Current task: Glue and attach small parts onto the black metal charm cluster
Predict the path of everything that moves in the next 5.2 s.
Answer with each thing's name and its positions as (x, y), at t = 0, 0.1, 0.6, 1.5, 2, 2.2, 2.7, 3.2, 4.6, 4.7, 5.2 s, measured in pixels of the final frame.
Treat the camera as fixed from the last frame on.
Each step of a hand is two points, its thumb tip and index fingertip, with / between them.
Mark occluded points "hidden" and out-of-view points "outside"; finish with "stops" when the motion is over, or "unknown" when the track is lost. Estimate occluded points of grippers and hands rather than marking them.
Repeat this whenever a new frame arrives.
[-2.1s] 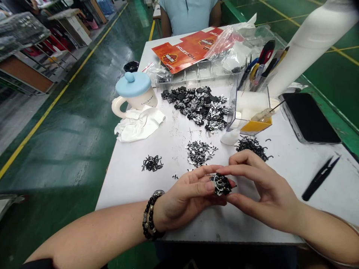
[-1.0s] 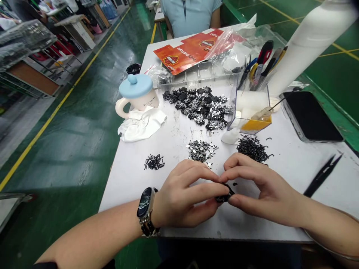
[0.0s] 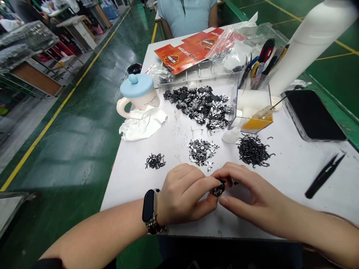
black metal charm cluster: (218, 188) (219, 187) (221, 187) (220, 191) (219, 190) (220, 190) (220, 185) (218, 186) (217, 181) stops
left hand: (215, 193)/(220, 186) (218, 196)/(220, 186) (220, 200)/(223, 189) (217, 199)/(219, 188) (214, 197)/(218, 188) (217, 199)/(219, 188) (218, 197)/(220, 186) (216, 196)/(220, 185) (220, 185)/(212, 177) (218, 184)/(212, 176) (217, 183)/(211, 176)
right hand: (219, 199)/(212, 185) (217, 197)/(211, 182) (218, 197)/(212, 183) (218, 198)/(213, 190) (217, 200)/(209, 183) (218, 200)/(209, 183) (219, 194)/(208, 179) (219, 196)/(209, 180) (215, 190)/(213, 173) (215, 190)/(211, 173) (231, 178)/(228, 159)

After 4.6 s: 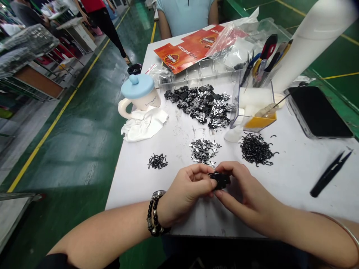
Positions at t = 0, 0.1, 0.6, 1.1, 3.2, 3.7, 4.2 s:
black metal charm cluster: (220, 180) (219, 179) (219, 180) (222, 185) (223, 190) stops
small white glue bottle: (233, 134) (233, 134) (233, 134) (234, 138) hidden hidden (251, 137)
left hand: (224, 184)/(215, 176) (221, 183)/(215, 175) (221, 183)/(214, 175) (221, 188)/(216, 179) (225, 199)/(220, 187) (223, 197)/(220, 186) (222, 195)/(219, 186)
right hand: (219, 190)/(216, 173) (218, 189)/(214, 172) (234, 177)/(231, 158) (235, 139)/(247, 136) unknown

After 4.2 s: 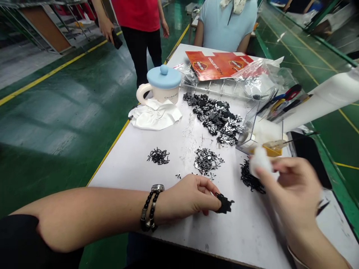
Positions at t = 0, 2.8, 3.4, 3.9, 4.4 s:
black metal charm cluster: (224, 203) (219, 201) (218, 199) (218, 197) (224, 200)
small white glue bottle: (261, 162) (238, 158) stops
thin applicator stick: (282, 143) (319, 144) (294, 169) (265, 197) (259, 196)
left hand: (223, 209)/(219, 199) (214, 203)/(213, 193) unknown
right hand: (265, 171)/(282, 172) (340, 148)/outside unknown

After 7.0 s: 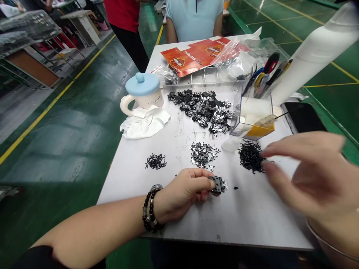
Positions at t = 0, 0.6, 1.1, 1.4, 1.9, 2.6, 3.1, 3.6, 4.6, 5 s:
black metal charm cluster: (219, 185) (219, 185) (220, 185) (220, 185) (221, 187) (222, 199) (222, 192) (231, 180) (220, 192) (220, 194)
left hand: (219, 186)/(216, 183) (219, 187)/(217, 184) (219, 187)/(217, 185) (219, 186)/(218, 183) (221, 189)/(217, 181) (213, 203)/(226, 196) (221, 200)/(224, 186) (224, 192)/(225, 186) (228, 205)/(224, 193) (226, 204)/(221, 195)
right hand: (253, 173)/(255, 163) (225, 190)/(225, 174) (226, 191)/(229, 176) (226, 190)/(229, 179) (227, 191)/(232, 185) (234, 202)/(226, 200) (231, 198)/(225, 190) (233, 183)/(230, 176) (223, 197)/(223, 194) (224, 196)/(222, 192)

